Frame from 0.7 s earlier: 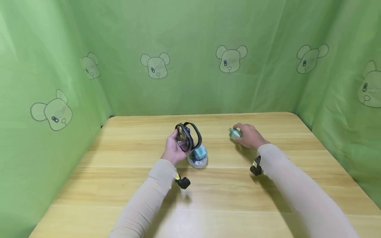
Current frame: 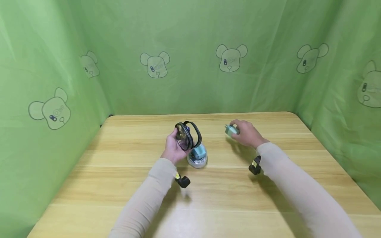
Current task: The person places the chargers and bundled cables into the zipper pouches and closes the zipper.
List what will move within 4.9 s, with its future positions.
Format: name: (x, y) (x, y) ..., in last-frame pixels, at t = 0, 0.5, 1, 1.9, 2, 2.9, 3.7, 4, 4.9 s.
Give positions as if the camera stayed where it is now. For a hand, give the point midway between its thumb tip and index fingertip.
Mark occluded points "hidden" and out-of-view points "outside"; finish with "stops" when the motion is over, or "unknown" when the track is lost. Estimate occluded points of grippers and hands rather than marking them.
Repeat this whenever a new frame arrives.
mint green charger: (232, 131) (230, 130) (227, 129) (222, 128) (222, 128) (215, 127) (211, 127) (209, 127) (205, 128)
right hand: (240, 129) (238, 128) (235, 127) (231, 126) (230, 126) (224, 125) (220, 125) (218, 124) (215, 126)

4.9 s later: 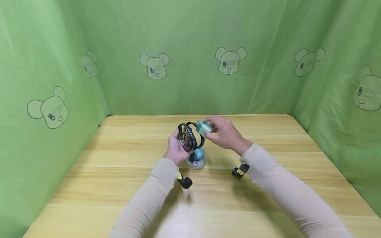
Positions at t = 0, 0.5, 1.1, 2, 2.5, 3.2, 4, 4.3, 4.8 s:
mint green charger: (204, 129) (203, 129) (201, 130) (201, 129) (200, 130) (199, 131) (199, 132) stops
left hand: (193, 128) (194, 128) (194, 128) (194, 127) (196, 127) (197, 128) (200, 128) stops
right hand: (214, 127) (213, 128) (211, 128) (210, 128) (209, 129) stops

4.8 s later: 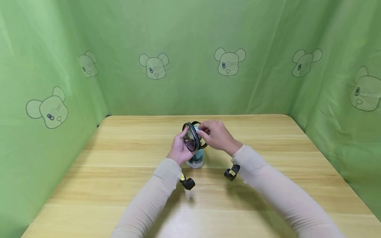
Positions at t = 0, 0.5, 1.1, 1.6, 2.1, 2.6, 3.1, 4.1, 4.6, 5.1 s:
clear zipper pouch with black trim: (193, 136) (194, 135) (194, 134) (192, 134) (191, 134) (190, 132) (190, 129) (191, 126) stops
mint green charger: (196, 134) (195, 137) (195, 136) (194, 135) (193, 133) (194, 130) (193, 127) (194, 124) stops
right hand: (207, 131) (208, 130) (209, 128) (209, 128) (213, 130) (212, 135) (210, 141) (211, 136) stops

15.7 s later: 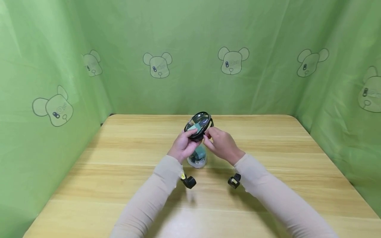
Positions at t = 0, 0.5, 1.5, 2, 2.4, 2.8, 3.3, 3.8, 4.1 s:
mint green charger: (194, 129) (194, 129) (189, 127) (189, 125) (189, 126) (186, 128) (184, 127) (188, 122) (188, 124)
left hand: (206, 125) (207, 127) (202, 123) (203, 123) (202, 124) (200, 126) (197, 125) (198, 122) (200, 125)

